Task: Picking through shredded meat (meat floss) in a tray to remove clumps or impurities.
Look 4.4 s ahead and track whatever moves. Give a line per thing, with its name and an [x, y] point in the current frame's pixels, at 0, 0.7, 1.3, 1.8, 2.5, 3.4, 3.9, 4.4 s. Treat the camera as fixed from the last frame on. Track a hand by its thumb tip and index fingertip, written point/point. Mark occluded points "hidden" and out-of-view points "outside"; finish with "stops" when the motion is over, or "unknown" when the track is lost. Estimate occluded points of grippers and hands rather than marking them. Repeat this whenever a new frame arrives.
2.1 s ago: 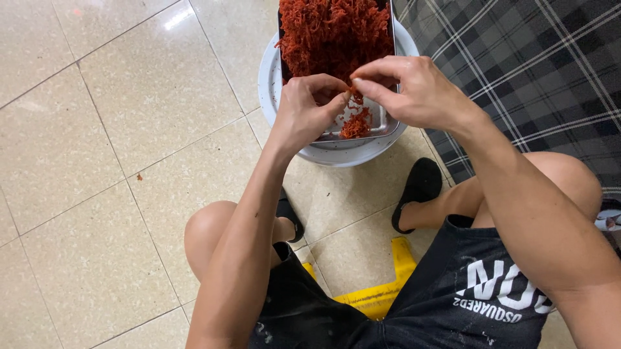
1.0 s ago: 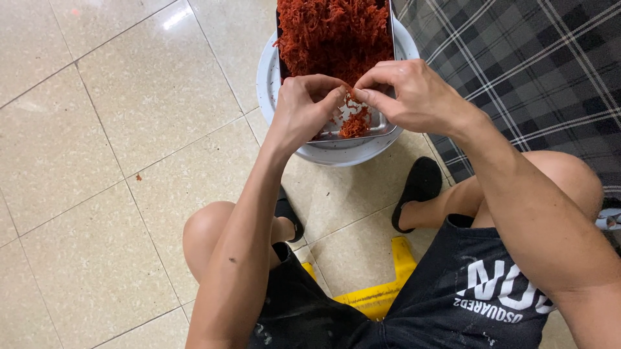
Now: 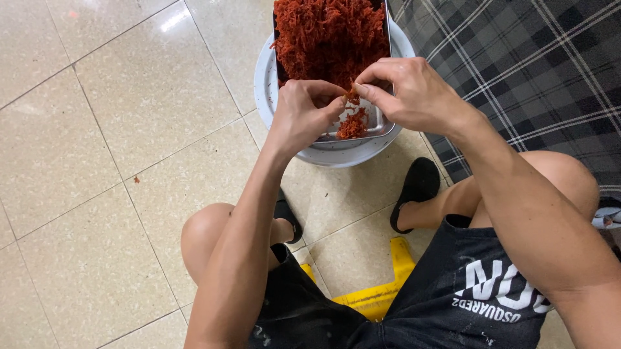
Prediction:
small clump of red meat floss: [351, 95] [337, 92] [341, 80] [327, 100] [340, 91] [342, 94] [339, 96] [344, 94]
left hand: [343, 99]/[343, 91] [334, 98]/[334, 89] [311, 101]/[310, 93] [322, 104]/[326, 80] [327, 106]/[333, 78] [320, 97]/[330, 75] [334, 100]/[338, 69] [339, 97]/[338, 74]
right hand: [361, 91]/[358, 88] [346, 89]/[343, 87] [349, 76]/[347, 73] [337, 106]/[333, 94] [352, 93]/[350, 85] [363, 94]/[357, 86] [350, 99]/[348, 87] [354, 93]/[351, 87]

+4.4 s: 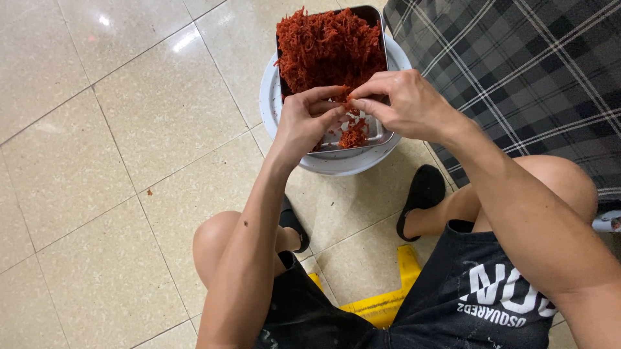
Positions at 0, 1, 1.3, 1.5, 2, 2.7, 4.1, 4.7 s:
small clump of red meat floss: [348, 106] [350, 101] [359, 123] [362, 124] hidden hidden hidden hidden
clump of red-orange meat floss: hidden hidden hidden hidden hidden hidden [387, 56] [357, 88]
left hand: [343, 108]/[342, 87] [335, 108]/[335, 102] [349, 128]/[356, 121] [355, 128]/[354, 118] [346, 134]/[349, 134] [348, 129]/[348, 124] [365, 105]/[369, 85] [353, 94]/[355, 87]
right hand: [358, 105]/[355, 99] [365, 98]/[363, 93] [371, 117]/[374, 114] [381, 121]/[375, 112] [388, 113]/[370, 105] [394, 113]/[376, 108] [394, 56]/[390, 46] [365, 87]/[357, 83]

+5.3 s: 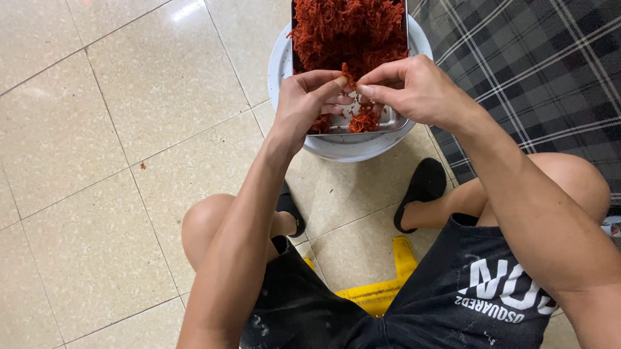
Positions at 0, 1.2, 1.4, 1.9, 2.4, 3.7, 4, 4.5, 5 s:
clump of red-orange meat floss: [348, 78] [352, 79] [352, 73] [360, 82] [362, 74] [355, 86] [346, 85] [355, 103] [355, 91]
left hand: [340, 79]/[344, 74] [347, 83]/[347, 78] [333, 78]/[333, 77] [352, 88]/[353, 80] [351, 82]/[352, 76] [353, 91]/[353, 85] [343, 88]/[342, 83] [351, 113]/[352, 104] [354, 94]/[353, 58]
right hand: [365, 89]/[361, 86] [366, 79]/[364, 77] [380, 65]/[376, 61] [364, 77]/[359, 80] [378, 64]/[370, 71] [367, 89]/[363, 84] [380, 71]/[379, 66] [373, 100]/[367, 90] [365, 91]/[359, 79]

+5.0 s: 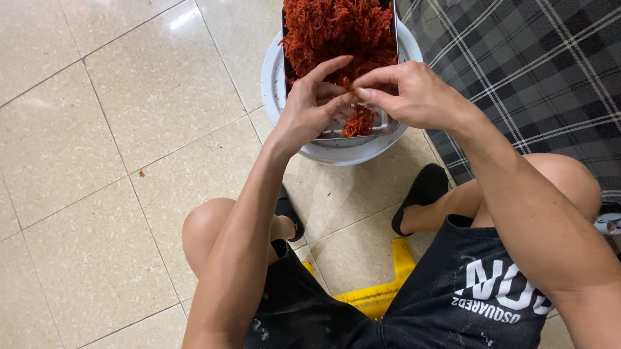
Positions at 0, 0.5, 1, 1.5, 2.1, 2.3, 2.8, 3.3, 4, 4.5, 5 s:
clump of red-orange meat floss: [353, 92] [350, 82] [351, 78] [351, 78] [337, 78] [350, 80] [353, 79] [350, 76] [343, 76] [355, 78] [355, 77]
left hand: [353, 96]/[351, 60] [349, 87]/[350, 80] [340, 85]/[339, 77] [348, 84]/[351, 81] [332, 80]/[332, 77] [343, 82]/[347, 78] [342, 86]/[344, 82] [347, 83]/[352, 80] [334, 79]/[336, 76] [352, 84]/[357, 85] [345, 82]/[350, 80]
right hand: [363, 93]/[357, 80] [359, 87]/[358, 83] [366, 78]/[367, 76] [361, 85]/[362, 81] [374, 61]/[372, 57] [363, 81]/[364, 78] [371, 77]/[370, 76] [361, 82]/[362, 78] [378, 64]/[376, 59] [366, 84]/[365, 81] [370, 79]/[371, 76]

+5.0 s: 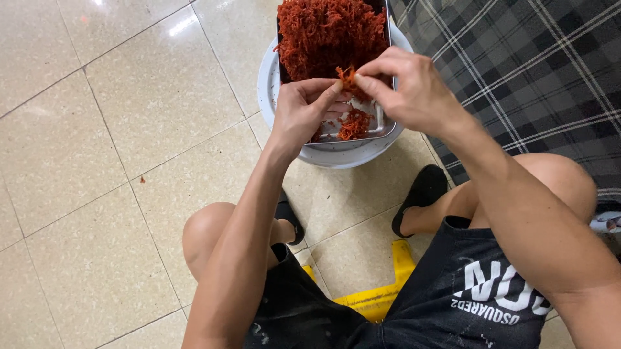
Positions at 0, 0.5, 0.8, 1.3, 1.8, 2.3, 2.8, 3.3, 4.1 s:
clump of red-orange meat floss: [347, 79] [344, 85] [340, 80] [346, 83] [335, 76] [340, 80] [343, 83] [345, 80] [343, 67]
left hand: [337, 84]/[343, 82] [343, 90]/[347, 87] [332, 87]/[334, 84] [340, 86]/[347, 88] [316, 80]/[322, 77] [339, 87]/[343, 82] [333, 90]/[334, 86] [336, 86]/[338, 79] [318, 84]/[321, 79]
right hand: [362, 80]/[363, 77] [355, 91]/[356, 88] [369, 66]/[371, 61] [357, 92]/[354, 87] [356, 73]/[358, 67] [350, 87]/[350, 82] [358, 83]/[358, 83] [357, 79]/[357, 76] [375, 58]/[375, 54]

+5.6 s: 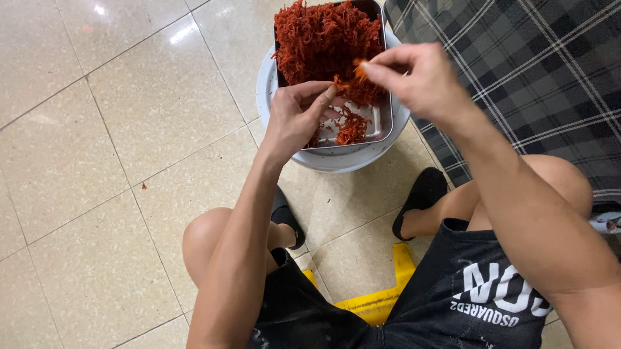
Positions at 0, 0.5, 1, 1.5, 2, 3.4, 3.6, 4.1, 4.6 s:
clump of red-orange meat floss: [348, 78] [346, 86] [375, 56] [363, 121] hidden hidden hidden hidden hidden
left hand: [332, 88]/[336, 83] [343, 94]/[348, 91] [333, 92]/[336, 90] [353, 130]/[347, 124] [318, 98]/[316, 96] [339, 93]/[341, 86] [339, 90]/[340, 85] [345, 94]/[346, 90] [343, 101]/[347, 95]
right hand: [370, 67]/[370, 68] [353, 93]/[356, 90] [386, 60]/[387, 57] [371, 118]/[375, 108] [361, 114]/[350, 107] [360, 81]/[354, 55] [365, 79]/[361, 60] [357, 93]/[356, 91] [359, 96]/[357, 95]

